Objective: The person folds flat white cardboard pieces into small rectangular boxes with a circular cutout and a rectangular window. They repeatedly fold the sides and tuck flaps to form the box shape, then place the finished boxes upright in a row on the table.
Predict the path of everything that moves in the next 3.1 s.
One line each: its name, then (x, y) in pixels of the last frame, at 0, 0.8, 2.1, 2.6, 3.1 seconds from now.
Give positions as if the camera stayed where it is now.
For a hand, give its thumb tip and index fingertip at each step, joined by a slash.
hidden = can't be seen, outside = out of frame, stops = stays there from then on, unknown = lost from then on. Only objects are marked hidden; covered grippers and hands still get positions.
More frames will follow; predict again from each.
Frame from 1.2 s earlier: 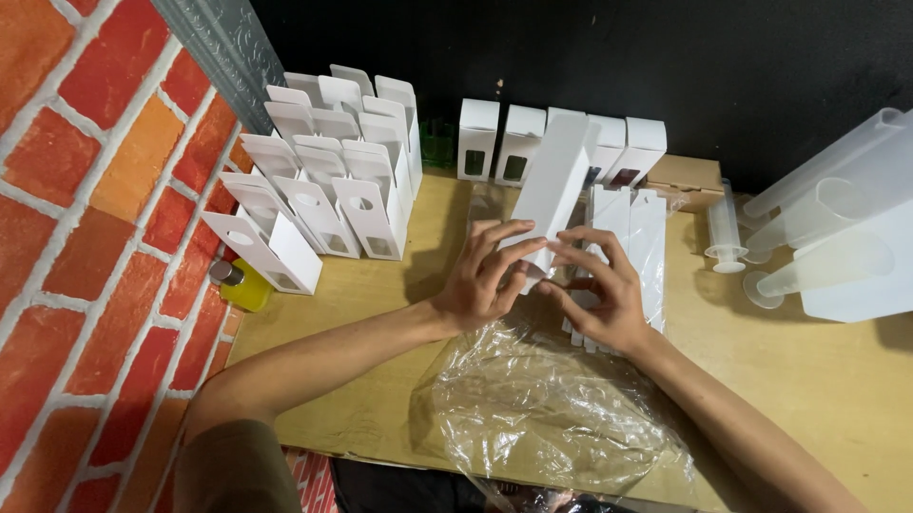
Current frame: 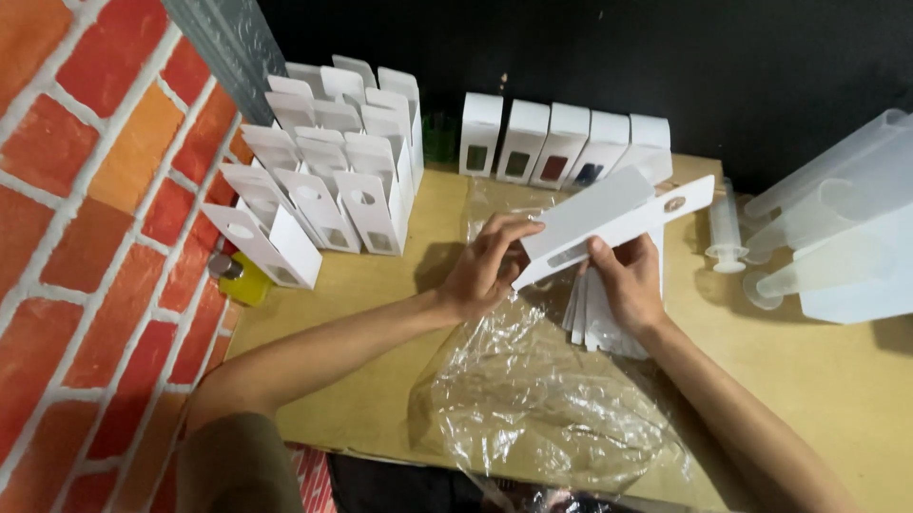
white cardboard box with window: (593, 228) (588, 211) (540, 191) (539, 197) (542, 205)
left hand: (517, 269)/(538, 229) (529, 292)/(553, 231) (533, 264)/(547, 233) (535, 274)/(553, 250) (546, 276)/(553, 251)
right hand: (593, 242)/(601, 224) (595, 224)/(635, 167) (551, 286)/(564, 235) (566, 280)/(569, 240) (555, 278)/(579, 245)

